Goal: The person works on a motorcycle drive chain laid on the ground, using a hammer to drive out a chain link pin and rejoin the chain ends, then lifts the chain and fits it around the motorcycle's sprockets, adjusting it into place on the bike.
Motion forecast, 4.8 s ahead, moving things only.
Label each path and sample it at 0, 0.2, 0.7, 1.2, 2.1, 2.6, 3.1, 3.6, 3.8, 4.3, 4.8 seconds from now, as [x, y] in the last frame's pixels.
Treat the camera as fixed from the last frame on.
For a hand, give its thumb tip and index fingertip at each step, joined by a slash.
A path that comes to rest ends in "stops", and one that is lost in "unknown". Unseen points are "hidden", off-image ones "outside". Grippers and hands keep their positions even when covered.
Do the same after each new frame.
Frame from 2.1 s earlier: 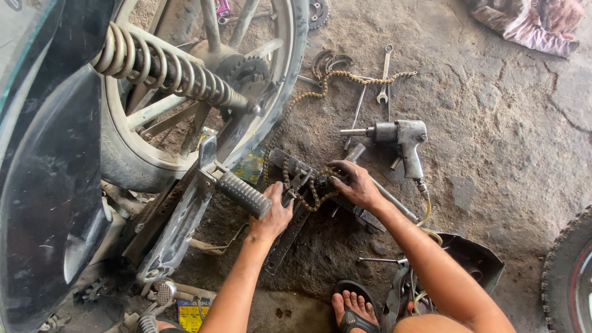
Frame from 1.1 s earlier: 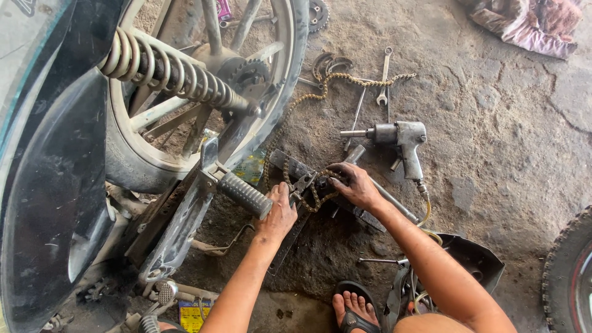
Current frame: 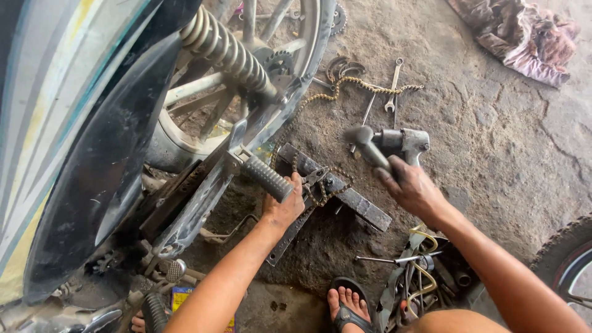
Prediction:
gold drive chain: [322, 188] [320, 191] [320, 189] [323, 190] [321, 179] [322, 182] [325, 175] [329, 181] stops
steel hammer: [376, 155] [344, 179] [338, 181] [357, 178] [368, 155] [379, 156] stops
metal pliers: [311, 179] [309, 183] [312, 179] [313, 180] [312, 182] [309, 182] [315, 200] [373, 228] [362, 226] [335, 221] [373, 221]
left hand: [276, 200]/[292, 175] [284, 202]/[293, 173] [282, 203]/[295, 183] [297, 189]/[297, 172] [290, 201]/[296, 180] [308, 197]/[296, 201] [303, 217]/[300, 203] [358, 240]/[356, 231] [345, 225]/[345, 222] [326, 219]/[322, 223] [362, 230]/[356, 221]
right hand: [379, 171]/[385, 175] [357, 195]/[365, 197] [350, 196]/[365, 194] [365, 198]/[371, 188] [369, 173]/[381, 173] [337, 180]/[342, 175] [341, 160]/[338, 160] [333, 152]/[330, 159] [334, 155]/[332, 159] [335, 158]/[331, 156] [327, 158]/[325, 163]

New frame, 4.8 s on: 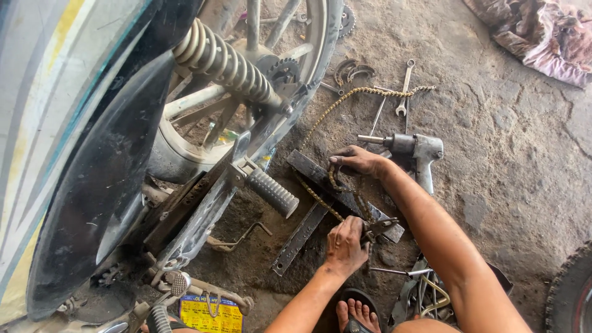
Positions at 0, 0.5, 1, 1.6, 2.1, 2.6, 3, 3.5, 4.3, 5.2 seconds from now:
gold drive chain: [333, 185] [335, 187] [332, 188] [342, 189] [345, 190] [343, 190] [336, 190] stops
steel hammer: [385, 157] [385, 157] [385, 157] [386, 175] [388, 176] [400, 162] [382, 197] [374, 204] [391, 213] [393, 180]
metal pliers: [377, 228] [374, 225] [312, 185] [320, 180] [323, 180] [323, 182] [318, 182] [317, 181] [316, 181] [309, 229]
left hand: [366, 236]/[360, 227] [362, 228]/[358, 221] [310, 201]/[298, 188] [288, 203]/[284, 195] [280, 203]/[288, 190] [282, 183]/[288, 178] [284, 187]/[288, 184] [284, 188]/[284, 184] [293, 181]/[294, 178] [289, 238]/[289, 229]
right hand: [331, 161]/[329, 166] [328, 169]/[327, 156] [343, 195]/[347, 177] [384, 198]/[395, 188] [385, 198]/[393, 189] [392, 182]/[399, 186] [365, 206]/[375, 209] [365, 205]/[375, 208] [367, 202]/[375, 200] [380, 188]/[386, 182]

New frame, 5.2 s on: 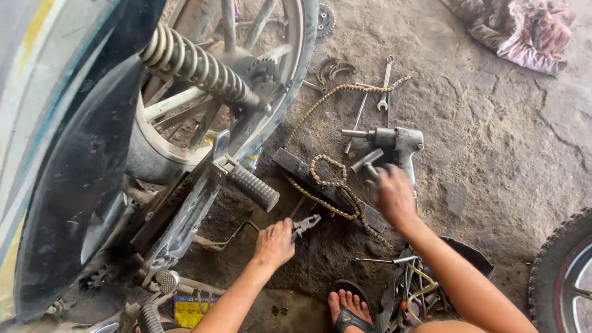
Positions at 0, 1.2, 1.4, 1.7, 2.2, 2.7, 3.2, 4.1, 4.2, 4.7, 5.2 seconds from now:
gold drive chain: [329, 185] [337, 189] [341, 185] [342, 185] [337, 182] [343, 191] [337, 186] [332, 187] [340, 194] [346, 194] [336, 168]
steel hammer: [372, 169] [378, 189] stops
metal pliers: [303, 226] [326, 252] stops
left hand: [285, 236]/[285, 227] [339, 208]/[330, 199] [335, 200]/[327, 193] [330, 198]/[323, 192] [329, 196]/[323, 189] [321, 199]/[321, 192] [333, 210]/[325, 205] [306, 208]/[294, 187] [321, 208]/[296, 177] [311, 203]/[308, 196] [261, 218]/[262, 205]
right hand: [372, 183]/[377, 176] [349, 177]/[340, 168] [361, 170]/[353, 159] [363, 170]/[366, 164] [376, 171]/[372, 169] [380, 188]/[378, 186] [368, 187]/[369, 181] [398, 169]/[396, 161] [408, 172]/[410, 163] [447, 153]/[451, 146] [480, 133]/[491, 123]

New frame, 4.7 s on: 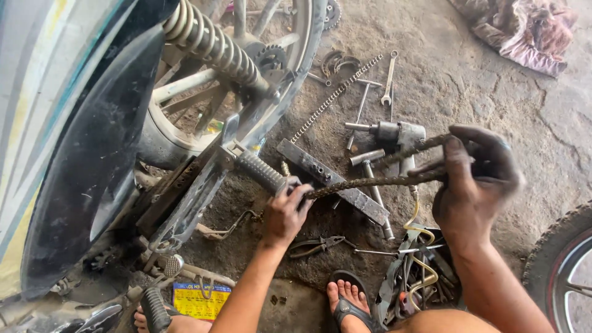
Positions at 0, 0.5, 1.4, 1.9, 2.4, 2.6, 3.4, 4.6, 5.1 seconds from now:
gold drive chain: [347, 185] [338, 158] [329, 166] [314, 174] [312, 227] [303, 232] [297, 235] [302, 193] [312, 192]
small chain connecting link: hidden hidden hidden hidden hidden hidden [321, 236] [348, 205] [318, 231]
left hand: [310, 195]/[308, 187] [259, 211]/[260, 197] [269, 215]/[263, 206] [342, 191]/[339, 186] [313, 221]/[300, 208] [306, 229]/[302, 220] [303, 237]/[303, 231] [265, 214]/[262, 213] [294, 217]/[290, 203]
right hand: [454, 141]/[457, 135] [486, 122]/[497, 113] [422, 171]/[411, 163] [375, 227]/[378, 197] [321, 223]/[314, 208] [313, 226]/[311, 222] [323, 237]/[322, 228] [350, 210]/[346, 206] [322, 233]/[322, 226]

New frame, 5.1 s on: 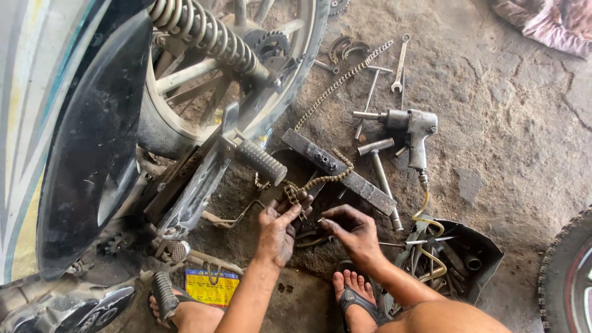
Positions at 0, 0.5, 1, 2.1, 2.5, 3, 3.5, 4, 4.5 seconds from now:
gold drive chain: [316, 181] [319, 180] [316, 183] [381, 171] [380, 194] [312, 191] [280, 176] [290, 175] [309, 178]
small chain connecting link: [322, 220] [318, 214] [329, 204] [394, 193] [391, 216] hidden hidden hidden [307, 225]
left hand: [298, 206]/[294, 193] [313, 207]/[308, 192] [323, 199]/[312, 180] [390, 192]/[382, 168] [385, 211]/[382, 190] [288, 222]/[287, 213] [242, 207]/[236, 218] [257, 210]/[250, 221] [271, 208]/[270, 216]
right hand: [326, 222]/[326, 215] [324, 217]/[325, 212] [334, 208]/[336, 204] [395, 209]/[402, 202] [393, 229]/[393, 222] [345, 233]/[348, 226] [333, 218]/[336, 212] [320, 211]/[324, 206] [320, 228]/[308, 215]

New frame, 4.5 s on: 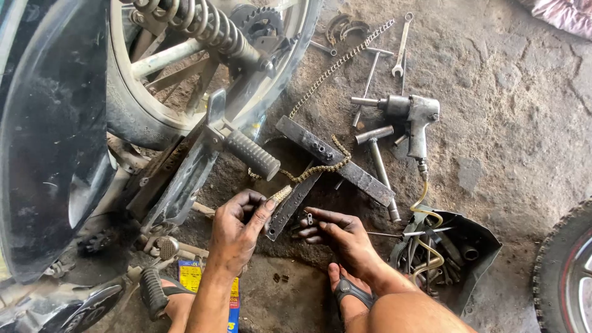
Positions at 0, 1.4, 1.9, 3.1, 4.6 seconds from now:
small chain connecting link: [309, 219] [311, 230] [315, 232] [337, 226] [367, 197]
left hand: [273, 203]/[271, 211] [301, 217]/[302, 199] [309, 222]/[305, 207] [324, 222]/[313, 205] [356, 200]/[354, 193]
right hand: [323, 222]/[310, 209] [318, 228]/[313, 221] [322, 230]/[315, 226] [347, 224]/[344, 220] [384, 199]/[378, 199]

